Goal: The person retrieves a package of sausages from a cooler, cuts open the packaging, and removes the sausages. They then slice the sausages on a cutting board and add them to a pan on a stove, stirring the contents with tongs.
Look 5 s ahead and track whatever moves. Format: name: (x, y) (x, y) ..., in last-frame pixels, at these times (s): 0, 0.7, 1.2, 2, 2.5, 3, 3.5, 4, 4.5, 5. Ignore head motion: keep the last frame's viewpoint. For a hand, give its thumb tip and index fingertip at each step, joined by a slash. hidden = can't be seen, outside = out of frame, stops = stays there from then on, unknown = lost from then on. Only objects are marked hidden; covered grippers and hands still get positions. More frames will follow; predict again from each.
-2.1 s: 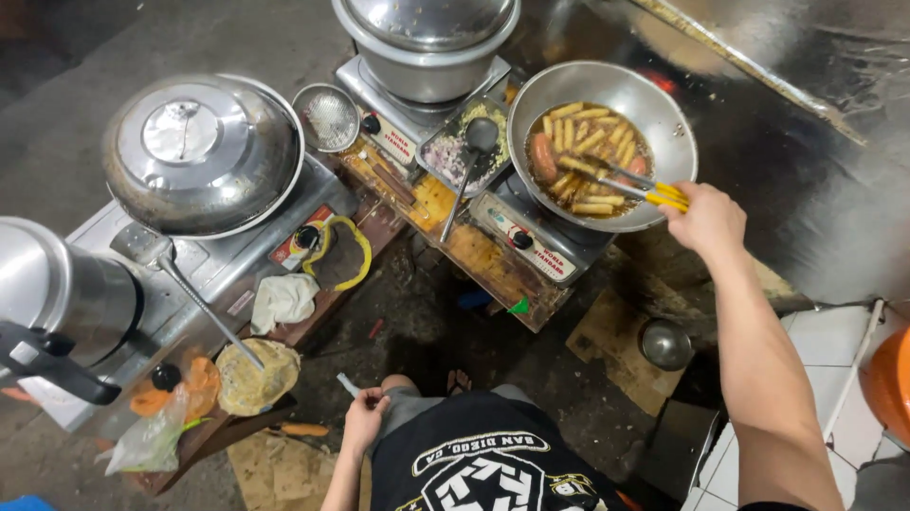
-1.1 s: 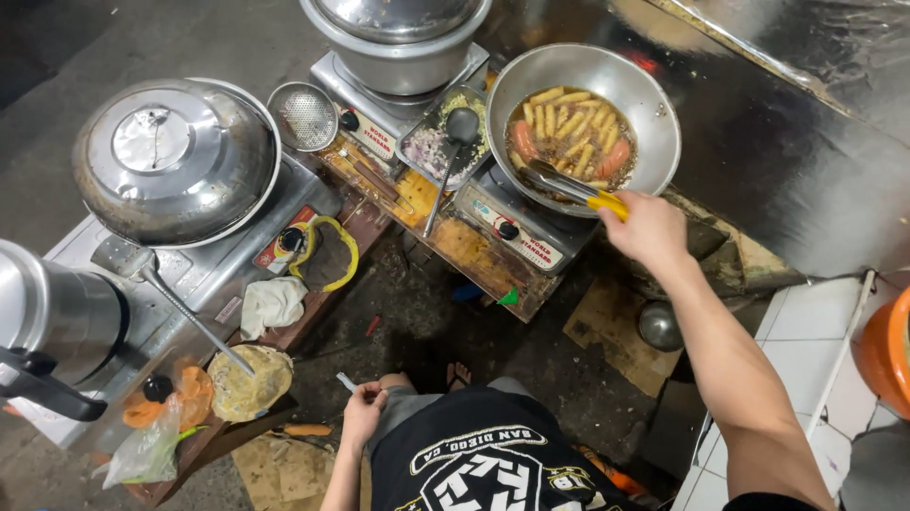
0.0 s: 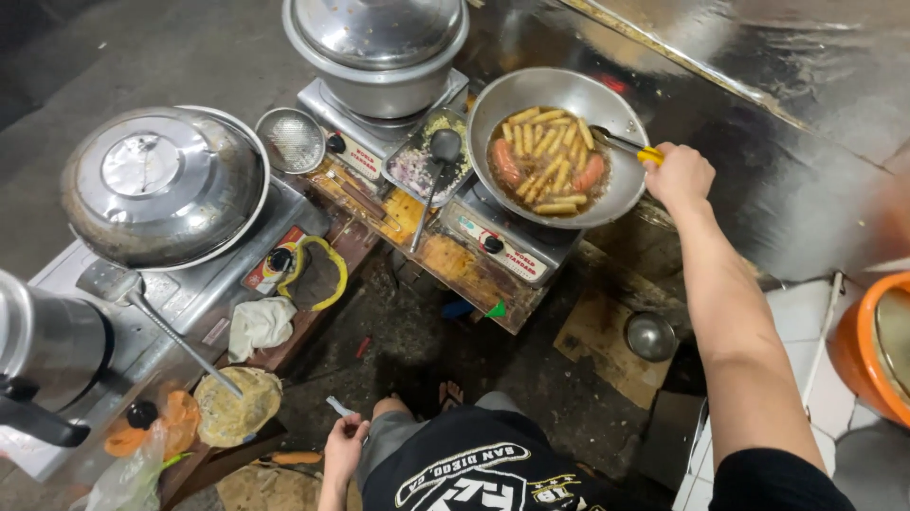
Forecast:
yellow-handled metal tongs: (628, 146) (573, 120) (573, 114) (418, 253) (406, 246) stops
left hand: (365, 419)/(360, 417) (361, 433)/(355, 431) (361, 434)/(354, 430) outside (322, 464)/(314, 463) (312, 434)/(308, 427) (156, 420)/(152, 428) (151, 419)/(139, 434) outside (233, 502)/(223, 500)
right hand: (650, 160)/(657, 154) (591, 136)/(595, 127) (603, 167)/(595, 183) (436, 265)/(420, 264) (442, 259)/(439, 276) (486, 415)/(493, 421) (465, 408)/(469, 410) (473, 415)/(476, 417) (453, 414)/(458, 416) (440, 410)/(443, 412)

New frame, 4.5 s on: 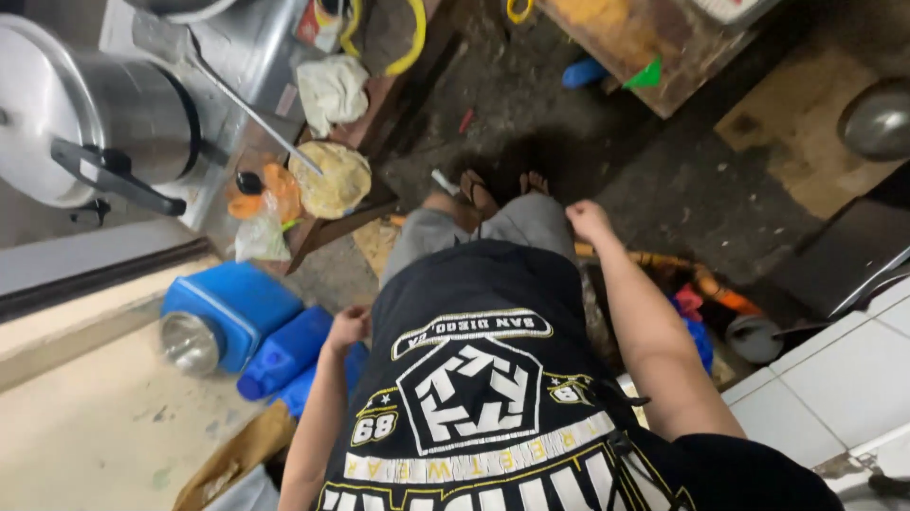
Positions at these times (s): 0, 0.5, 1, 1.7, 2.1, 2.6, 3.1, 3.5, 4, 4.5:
pressure cooker with black handles: (82, 116) (82, 116) (82, 116) (82, 116) (82, 116) (78, 95) (89, 84) (57, 92) (344, 127) (548, 194)
left hand: (371, 307)/(372, 308) (349, 269)/(343, 266) (331, 301)/(332, 302) (351, 334)/(355, 333) (268, 288)/(272, 283) (103, 215)/(121, 210) (119, 201)/(119, 198) (91, 232)/(80, 230) (285, 261)/(273, 249) (478, 247)/(475, 237)
right hand: (564, 207)/(569, 209) (549, 203)/(552, 205) (491, 236)/(499, 240) (422, 291)/(440, 279) (376, 274)/(397, 277) (137, 201)/(161, 162) (150, 176)/(167, 164) (174, 191)/(190, 185) (386, 298)/(404, 309) (535, 288)/(543, 299)

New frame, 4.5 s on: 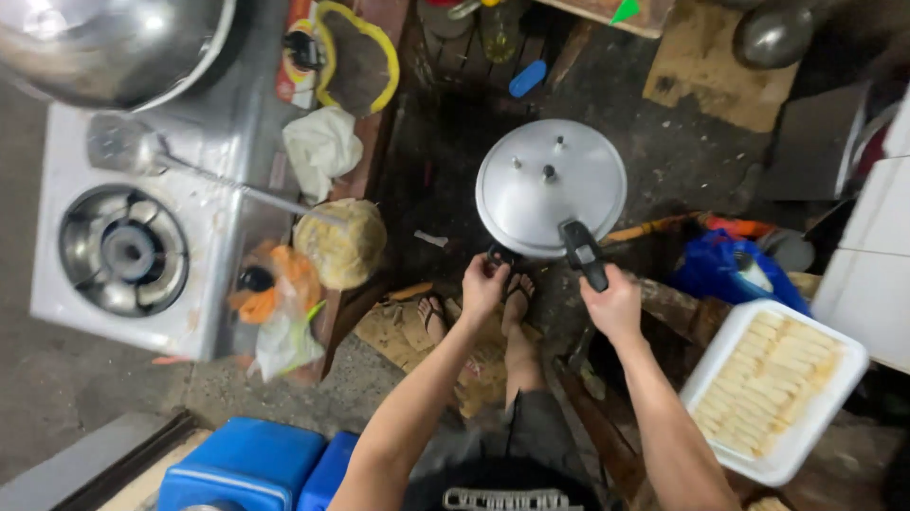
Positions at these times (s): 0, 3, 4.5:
left hand: (505, 267)/(496, 261) (649, 125)/(652, 118) unknown
right hand: (583, 279)/(597, 286) (725, 159)/(719, 160) unknown

